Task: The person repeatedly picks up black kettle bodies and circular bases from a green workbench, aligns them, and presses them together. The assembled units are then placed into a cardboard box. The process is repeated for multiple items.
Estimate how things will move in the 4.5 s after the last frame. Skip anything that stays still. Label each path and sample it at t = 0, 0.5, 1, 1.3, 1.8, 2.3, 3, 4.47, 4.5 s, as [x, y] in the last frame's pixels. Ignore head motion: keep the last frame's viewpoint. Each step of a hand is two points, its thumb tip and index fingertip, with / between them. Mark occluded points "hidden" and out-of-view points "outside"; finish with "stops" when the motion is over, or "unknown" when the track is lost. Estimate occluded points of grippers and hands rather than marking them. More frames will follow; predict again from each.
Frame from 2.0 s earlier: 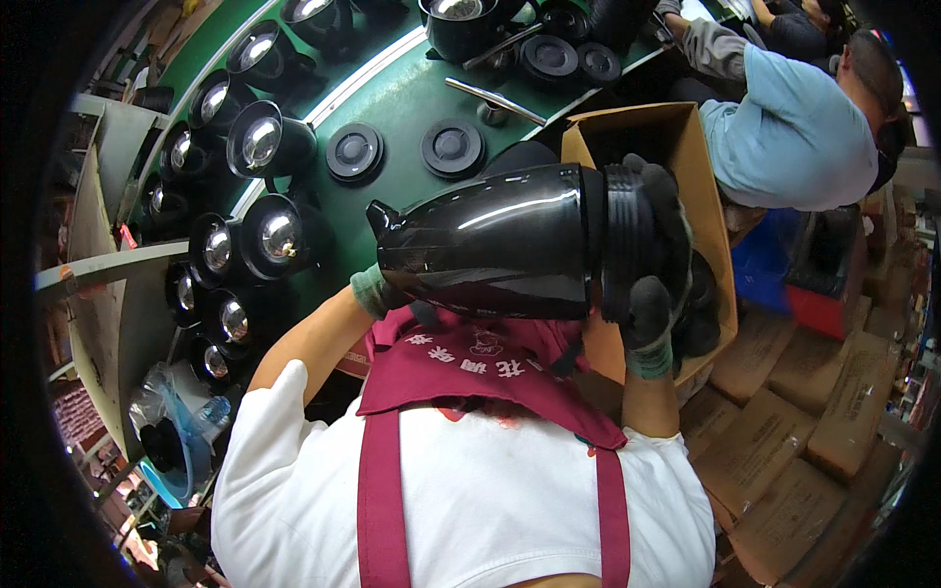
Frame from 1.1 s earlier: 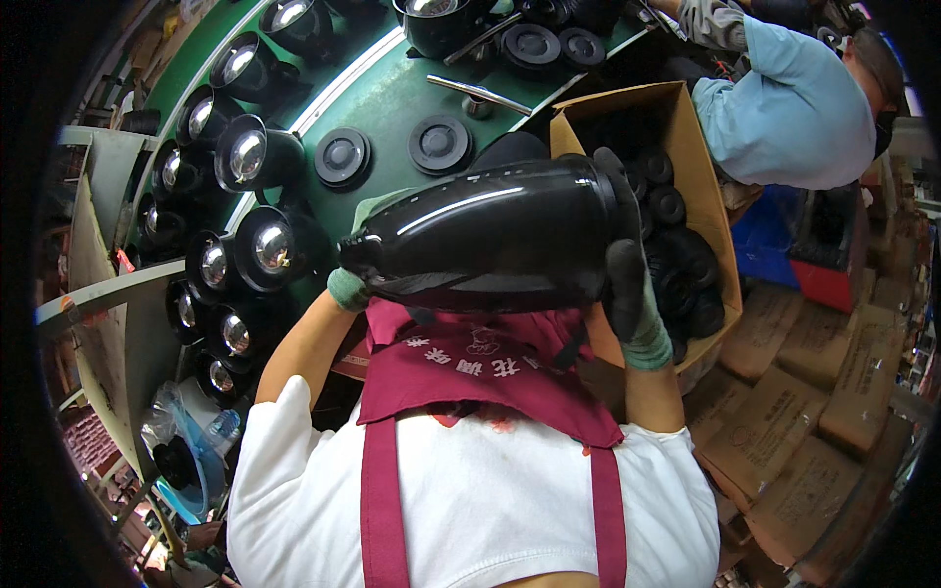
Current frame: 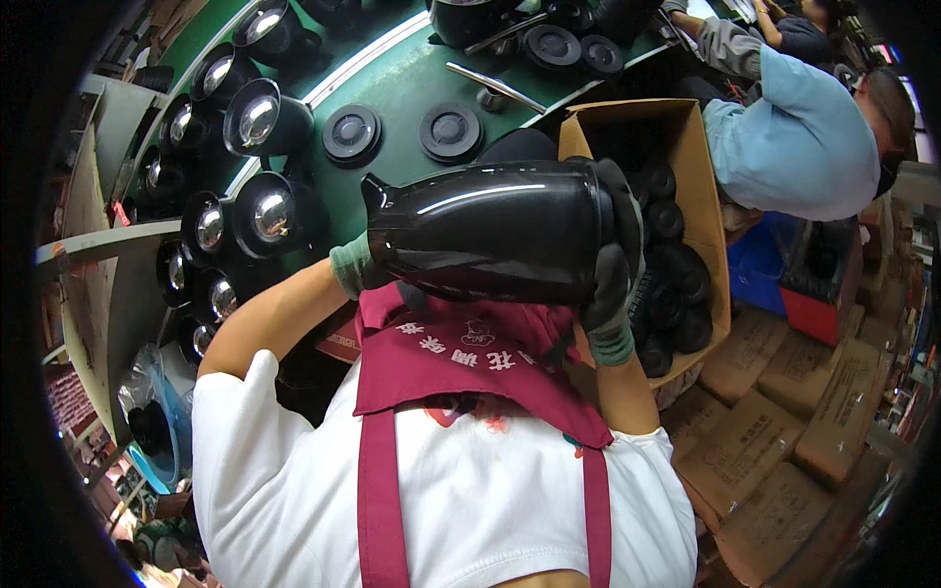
glossy black kettle body: [488, 234] [486, 260] [511, 234] [555, 242] [554, 240] [569, 246] [590, 299] [577, 283] [574, 280]
round black threaded base: [606, 223] [587, 252] [612, 241] [601, 257] [615, 246] [619, 232] [662, 297] [626, 291] [627, 291]
left hand: [429, 241]/[454, 214] [453, 288]/[482, 254] [438, 231]/[451, 192] [446, 222]/[468, 177] [414, 199]/[436, 183] [477, 142]/[483, 121] [462, 151]/[470, 144] [480, 181]/[486, 180] [484, 189]/[490, 186]
right hand: [617, 249]/[614, 175] [573, 301]/[596, 206] [601, 245]/[601, 196] [615, 236]/[596, 200] [616, 266]/[622, 212] [580, 250]/[626, 201] [632, 323]/[675, 273] [604, 320]/[635, 257] [606, 312]/[637, 252]

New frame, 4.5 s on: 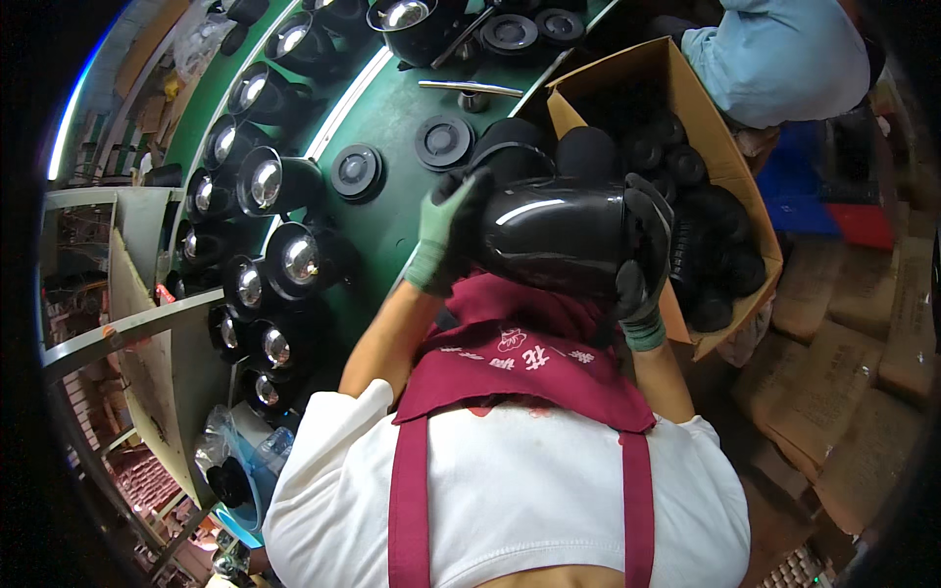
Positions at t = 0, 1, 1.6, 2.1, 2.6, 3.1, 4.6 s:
glossy black kettle body: [547, 235] [530, 219] [547, 186] [555, 223] stops
round black threaded base: [632, 238] [538, 208] [563, 189] [556, 194] [536, 211] [561, 207] [488, 207]
metal T-handle wrench: [470, 91] [470, 91] [566, 147] [556, 181] [537, 199] [568, 198] [465, 183]
left hand: [481, 185]/[489, 182] [545, 258]/[529, 198] [513, 145]/[519, 93] [547, 173]/[536, 156] [550, 157]/[553, 138] [563, 112]/[556, 56] [465, 196]/[472, 168]
right hand: [615, 267]/[630, 195] [574, 169]/[556, 170] [596, 158]/[593, 129] [590, 182]/[570, 151] [573, 234]/[568, 220] [575, 134]/[566, 108] [477, 144]/[490, 150]

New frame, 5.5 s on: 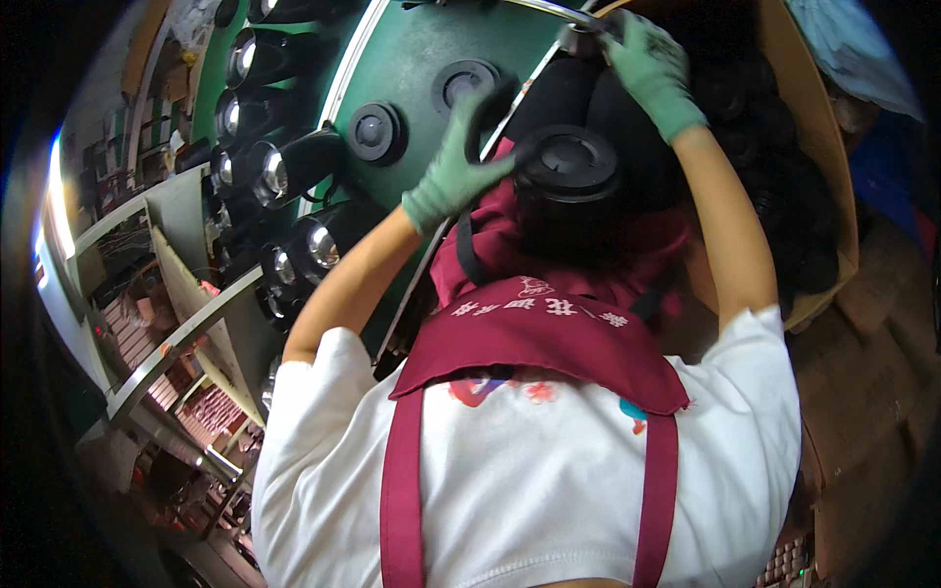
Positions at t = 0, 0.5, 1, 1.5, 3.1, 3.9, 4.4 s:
glossy black kettle body: [566, 213] [534, 255] [462, 64] hidden hidden outside outside
round black threaded base: [566, 162] [568, 233] [408, 69] outside hidden hidden hidden
metal T-handle wrench: [573, 22] [508, 13] [440, 6] [440, 6] [440, 6] hidden hidden
black kettle body with silver liner: hidden hidden outside hidden hidden [380, 88] [390, 92]
left hand: [534, 160]/[514, 86] [542, 288]/[536, 238] [385, 90]/[449, 71] [438, 48]/[407, 39] [446, 45]/[411, 33] [305, 56]/[312, 58] [347, 58]/[327, 42]
right hand: [604, 40]/[615, 29] [566, 33]/[574, 5] [587, 109]/[577, 51] unknown

